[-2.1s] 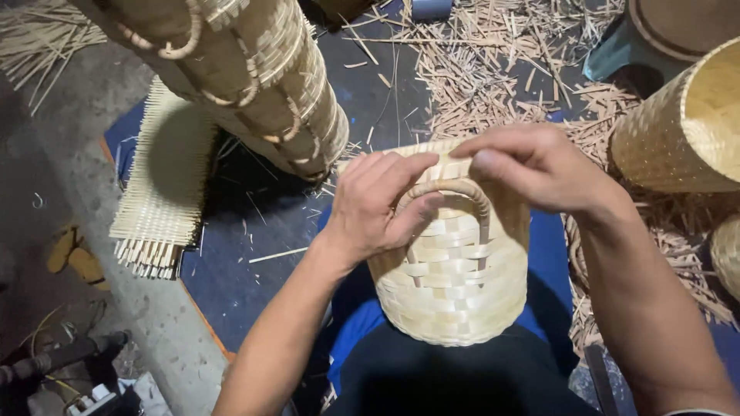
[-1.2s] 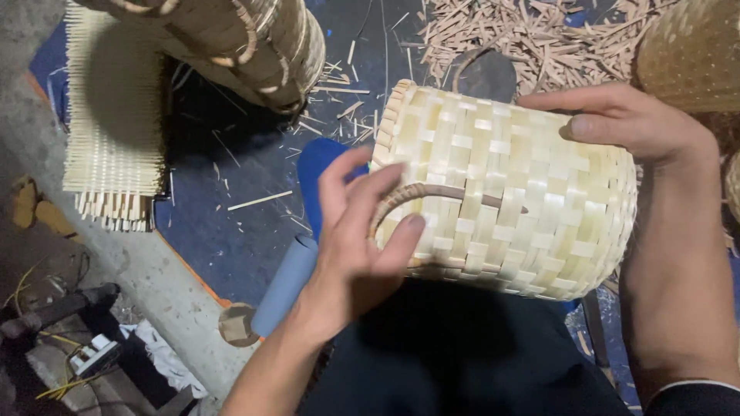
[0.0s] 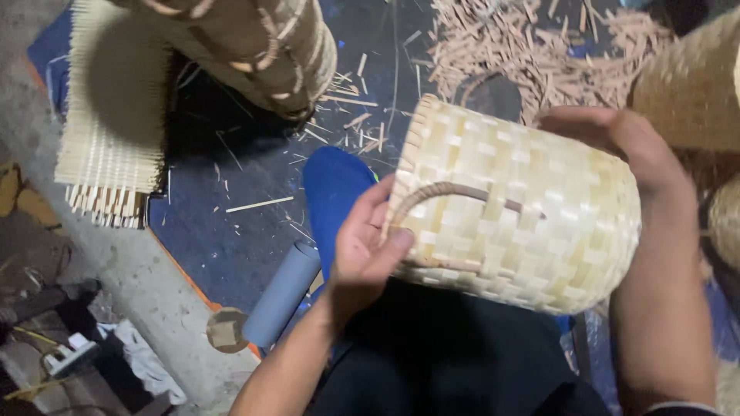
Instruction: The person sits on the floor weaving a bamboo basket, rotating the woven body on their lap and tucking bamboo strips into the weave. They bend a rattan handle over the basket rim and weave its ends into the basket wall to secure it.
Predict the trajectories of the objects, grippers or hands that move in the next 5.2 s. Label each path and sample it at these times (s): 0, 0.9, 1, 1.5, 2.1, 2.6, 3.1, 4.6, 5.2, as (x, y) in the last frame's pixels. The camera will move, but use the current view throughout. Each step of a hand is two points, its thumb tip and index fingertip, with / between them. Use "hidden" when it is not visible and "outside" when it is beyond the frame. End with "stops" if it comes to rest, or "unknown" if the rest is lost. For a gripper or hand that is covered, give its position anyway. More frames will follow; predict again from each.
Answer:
woven bamboo basket: (515, 208) (440, 188) (404, 182) (353, 169) (312, 180) (294, 163) (319, 153) (393, 223) (396, 235)
U-shaped rattan handle: (474, 83) (474, 83) (474, 83) (474, 83) (467, 96) (460, 93) (419, 106) outside (481, 58)
left hand: (408, 237)/(399, 176) (323, 202)/(321, 179) (292, 182)/(280, 160) (225, 108)/(226, 114) (179, 147)/(186, 131) (171, 145)/(174, 141) (219, 160)/(204, 133) (350, 159)/(343, 124) (369, 156)/(373, 116)
right hand: (615, 119)/(556, 123) (534, 234)/(544, 163) (498, 248)/(521, 173) (465, 315)/(470, 261) (477, 130)/(481, 124) (453, 125)/(460, 117) (410, 127)/(402, 107) (528, 31)/(523, 5) (485, 78)/(464, 51)

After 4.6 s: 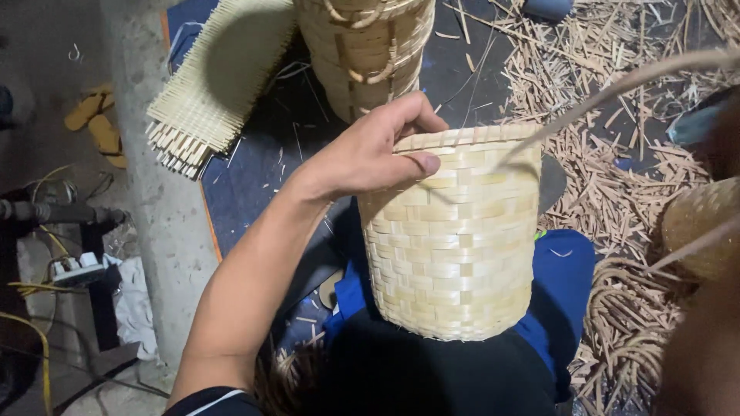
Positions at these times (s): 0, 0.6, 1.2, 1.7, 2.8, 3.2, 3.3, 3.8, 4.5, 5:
woven bamboo basket: (453, 231) (453, 242) (455, 238) (456, 240) (501, 228) (501, 229) (500, 227) (500, 223) (501, 220) (494, 227)
U-shaped rattan handle: (682, 64) (559, 132) (499, 134) (501, 134) (562, 108) (608, 115) (608, 109) (603, 115) (560, 127) (549, 137)
thin bamboo strip: hidden hidden (515, 159) (520, 163) (458, 209) (459, 207) (458, 206) (458, 205) (460, 201) (449, 208)
left hand: (439, 164)/(442, 136) (457, 166)/(471, 138) (456, 192)/(464, 125) (460, 199)/(463, 128) (498, 251)/(480, 208) (501, 254)/(479, 210) (502, 254)/(479, 211) (503, 255)/(481, 206) (501, 264)/(481, 211) (490, 281)/(471, 243)
right hand: (622, 114)/(622, 95) (570, 142)/(560, 115) (500, 139)/(484, 122) (504, 141)/(487, 127) (592, 114)/(571, 110) (631, 118)/(626, 105) (626, 118)/(625, 104) (622, 119)/(617, 110) (572, 141)/(568, 127) (563, 147)/(558, 130)

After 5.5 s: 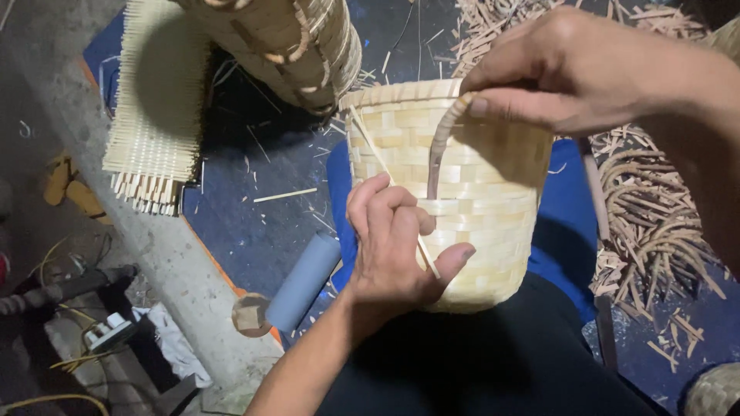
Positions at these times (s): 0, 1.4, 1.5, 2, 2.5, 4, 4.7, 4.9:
woven bamboo basket: (451, 196) (458, 213) (460, 212) (466, 206) (476, 213) (448, 216) (461, 214) (468, 216)
U-shaped rattan handle: (474, 99) (453, 109) (454, 107) (461, 88) (463, 106) (425, 93) (452, 98) (461, 94)
thin bamboo strip: (393, 187) hidden hidden hidden (458, 75) (456, 84) (479, 76) (467, 68)
left hand: (468, 257)/(433, 223) (418, 108)/(426, 90) (420, 109)/(428, 93) (378, 45)/(378, 45) (453, 98)/(455, 74) (386, 85)/(440, 99) (407, 81)/(453, 94) (427, 94)/(445, 76)
right hand: (484, 114)/(468, 96) (483, 195)/(461, 113) (481, 196)/(462, 115) (488, 186)/(475, 95) (482, 203)/(480, 112) (450, 113)/(468, 108) (481, 113)/(494, 117) (477, 118)/(493, 117)

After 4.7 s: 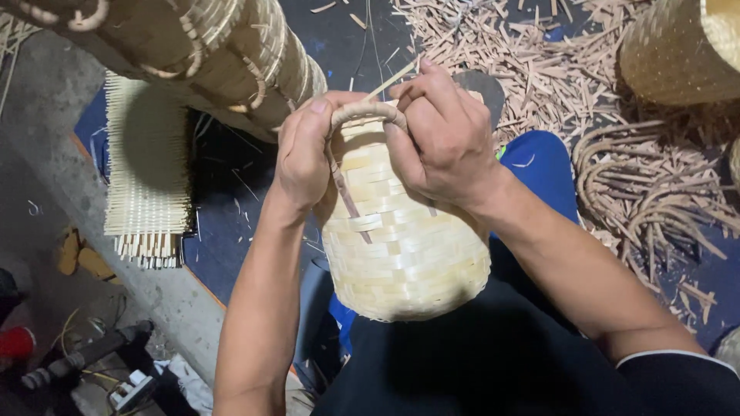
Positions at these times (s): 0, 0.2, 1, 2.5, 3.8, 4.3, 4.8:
woven bamboo basket: (401, 217) (409, 218) (416, 203) (429, 197) (423, 189) (394, 219) (377, 226)
U-shaped rattan handle: (368, 110) (375, 105) (369, 96) (389, 103) (395, 127) (375, 119) (362, 129)
left hand: (320, 102)/(373, 103) (339, 112)/(359, 89) (455, 247)/(432, 215) (454, 280)/(438, 258) (470, 280)/(445, 248) (345, 172)/(305, 112) (343, 157)/(329, 110)
right hand: (396, 119)/(409, 121) (397, 123)/(411, 119) (392, 114)/(407, 112) (392, 118)/(421, 117) (404, 139)/(430, 143) (411, 121)/(409, 117) (367, 129)/(353, 127)

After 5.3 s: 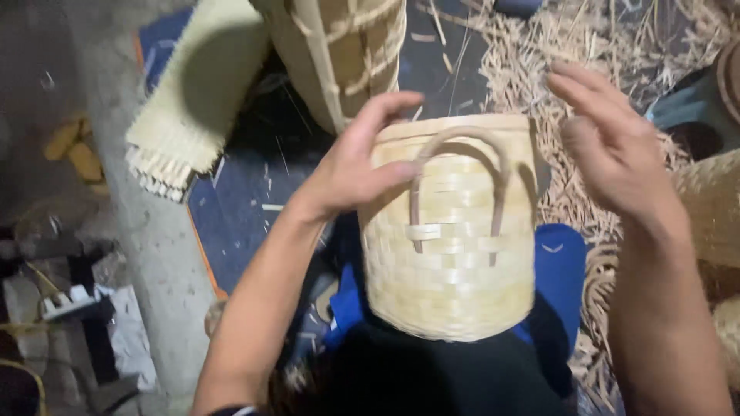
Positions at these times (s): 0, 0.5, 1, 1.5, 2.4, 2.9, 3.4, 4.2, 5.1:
woven bamboo basket: (451, 228) (532, 237) (537, 241) (537, 240) (529, 239) (537, 233) (538, 232) (435, 231) (452, 229)
U-shaped rattan handle: (460, 132) (436, 219) (440, 222) (449, 232) (431, 211) (444, 195) (445, 213) (445, 152) (455, 150)
left hand: (416, 182)/(424, 111) (453, 248)/(438, 178) (471, 232)/(464, 212) (491, 248)/(460, 224) (450, 270)/(461, 239) (466, 251)/(459, 243) (464, 250)/(439, 198) (437, 171)/(437, 117) (440, 166)/(454, 123)
right hand: (566, 127)/(547, 97) (561, 204)/(550, 164) (553, 215)/(548, 168) (544, 227)/(541, 170) (546, 196)/(540, 162) (555, 184)/(544, 162) (573, 190)/(561, 159) (466, 164)/(461, 120) (461, 162)/(465, 131)

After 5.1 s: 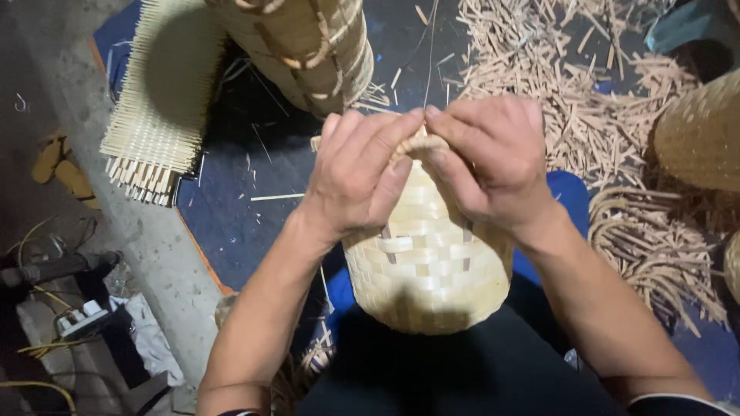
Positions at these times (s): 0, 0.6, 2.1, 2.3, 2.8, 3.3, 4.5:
woven bamboo basket: (425, 231) (432, 194) (421, 196) (417, 197) (420, 193) (419, 194) (401, 231)
U-shaped rattan handle: (421, 142) (362, 140) (407, 110) (409, 108) (406, 111) (398, 114) (413, 157)
left hand: (406, 162)/(415, 112) (337, 168)/(328, 120) (369, 202)/(362, 104) (386, 212)/(369, 102) (375, 199)/(366, 109) (368, 196)/(365, 116) (392, 211)/(369, 118)
right hand: (429, 153)/(430, 119) (471, 154)/(459, 98) (471, 160)/(481, 88) (472, 160)/(481, 89) (470, 162)/(481, 92) (465, 163)/(476, 97) (419, 166)/(398, 157)

